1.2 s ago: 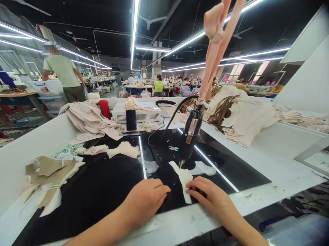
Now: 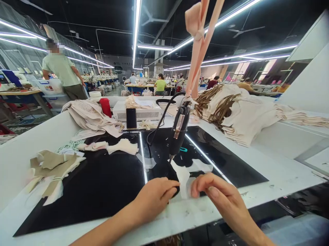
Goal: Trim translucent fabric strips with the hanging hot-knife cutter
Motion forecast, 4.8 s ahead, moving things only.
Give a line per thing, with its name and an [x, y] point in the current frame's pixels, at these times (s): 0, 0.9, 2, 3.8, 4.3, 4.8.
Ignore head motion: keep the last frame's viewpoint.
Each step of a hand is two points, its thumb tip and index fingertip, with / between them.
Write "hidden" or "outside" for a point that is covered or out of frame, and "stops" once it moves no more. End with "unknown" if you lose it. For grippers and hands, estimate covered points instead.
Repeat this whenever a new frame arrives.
translucent fabric strip: [187, 186] [140, 204] [129, 207] [129, 197] [125, 217] [118, 213]
left hand: [175, 189]/[179, 191] [139, 191]/[138, 195] [127, 188]/[124, 192] [142, 207]/[145, 182] [129, 233]/[129, 211] [120, 221]/[118, 217]
right hand: [208, 186]/[199, 193] [153, 200]/[153, 207] [140, 188]/[135, 193] unknown

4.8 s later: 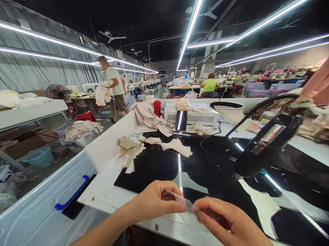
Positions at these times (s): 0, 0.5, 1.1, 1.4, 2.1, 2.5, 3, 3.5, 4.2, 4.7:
translucent fabric strip: [183, 204] [182, 209] [186, 211] [186, 201] [184, 202] [191, 227] [182, 215] [191, 202] [188, 181] [185, 183]
left hand: [192, 212]/[184, 208] [190, 202]/[179, 202] [183, 189]/[174, 195] [180, 187]/[168, 194] [174, 182]/[165, 192] [180, 207]/[169, 206] [187, 206]/[181, 209] [195, 193]/[186, 197] [183, 176]/[183, 176] [181, 179]/[178, 182]
right hand: [194, 212]/[192, 219] [195, 213]/[191, 220] [194, 208]/[196, 220] [199, 204]/[207, 223] [205, 216]/[215, 236] [210, 206]/[196, 217] unknown

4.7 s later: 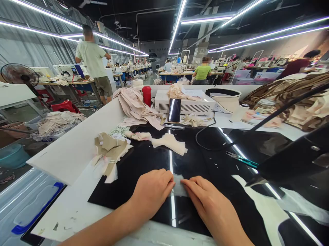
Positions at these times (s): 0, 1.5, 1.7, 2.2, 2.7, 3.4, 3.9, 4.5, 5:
black hot-knife cutter: [296, 157] [296, 157] [296, 157] [296, 157] [323, 154] [233, 145] [227, 146] [222, 146] [218, 144]
translucent fabric strip: [178, 186] [181, 188] [182, 186] [188, 191] [194, 196] stops
left hand: [173, 182]/[170, 185] [177, 189]/[181, 189] [180, 189]/[182, 189] [186, 199]/[182, 192] [190, 209]/[186, 199] [192, 209]/[187, 200] stops
right hand: [188, 187]/[180, 183] [188, 186]/[181, 184] [188, 187]/[180, 183] [226, 189]/[221, 175] [280, 153]/[284, 130] [205, 149]/[216, 135] [203, 147]/[212, 139] [198, 147]/[208, 135] [196, 146]/[204, 140]

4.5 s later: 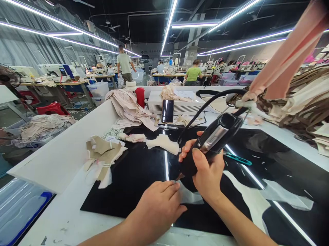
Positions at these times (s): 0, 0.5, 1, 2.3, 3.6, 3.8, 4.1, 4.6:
black hot-knife cutter: [211, 145] [207, 143] [266, 163] [319, 177] [320, 185] hidden hidden [191, 172]
translucent fabric strip: [188, 195] [187, 195] [190, 196] [199, 200] [202, 203] [190, 197] [175, 196] [169, 200]
left hand: [190, 206]/[181, 197] [189, 208]/[181, 199] [188, 207]/[183, 197] [197, 203]/[196, 198] [199, 204]/[201, 201] [178, 206]/[183, 194] [155, 210]/[159, 195] [149, 195]/[157, 192]
right hand: [190, 146]/[199, 135] [188, 146]/[195, 139] [230, 162]/[233, 146] [238, 164]/[243, 150] [239, 171]/[243, 153] [236, 174]/[238, 157] [216, 173]/[216, 152] [173, 171]/[179, 151]

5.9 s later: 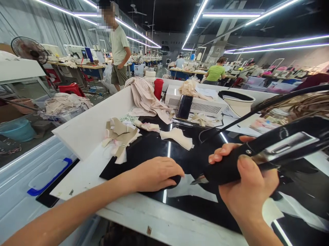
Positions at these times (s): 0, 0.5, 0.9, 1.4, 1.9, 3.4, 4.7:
black hot-knife cutter: [267, 152] [249, 148] [245, 149] [244, 158] [245, 158] [258, 147] [262, 162]
translucent fabric strip: [189, 189] [191, 189] [190, 189] [187, 191] [187, 191] [178, 176] [178, 178]
left hand: [177, 185]/[188, 181] [181, 202]/[195, 181] [179, 204]/[194, 182] [177, 206]/[194, 182] [177, 209]/[192, 182] [182, 204]/[187, 176] [182, 203]/[190, 175]
right hand: [234, 151]/[243, 140] [224, 149]/[230, 137] [220, 150]/[227, 138] [220, 159]/[223, 144] [223, 162]/[226, 144] [223, 148]/[232, 138] [228, 167]/[229, 150]

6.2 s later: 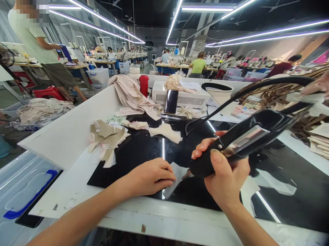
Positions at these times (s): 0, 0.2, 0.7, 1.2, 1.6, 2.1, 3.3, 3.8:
black hot-knife cutter: [241, 143] [244, 142] [246, 149] [244, 156] [264, 142] [257, 142] [260, 132] hidden
left hand: [174, 183]/[177, 184] [173, 191]/[179, 182] [175, 199]/[181, 181] [174, 201]/[182, 181] [178, 201]/[182, 181] [180, 204]/[187, 180] [170, 173]/[174, 166] [170, 172]/[173, 167]
right hand: [208, 146]/[217, 134] [214, 144]/[224, 134] [213, 153]/[220, 141] [211, 163]/[215, 147] [232, 144]/[242, 132] [225, 145]/[234, 134] [241, 141]/[241, 133] unknown

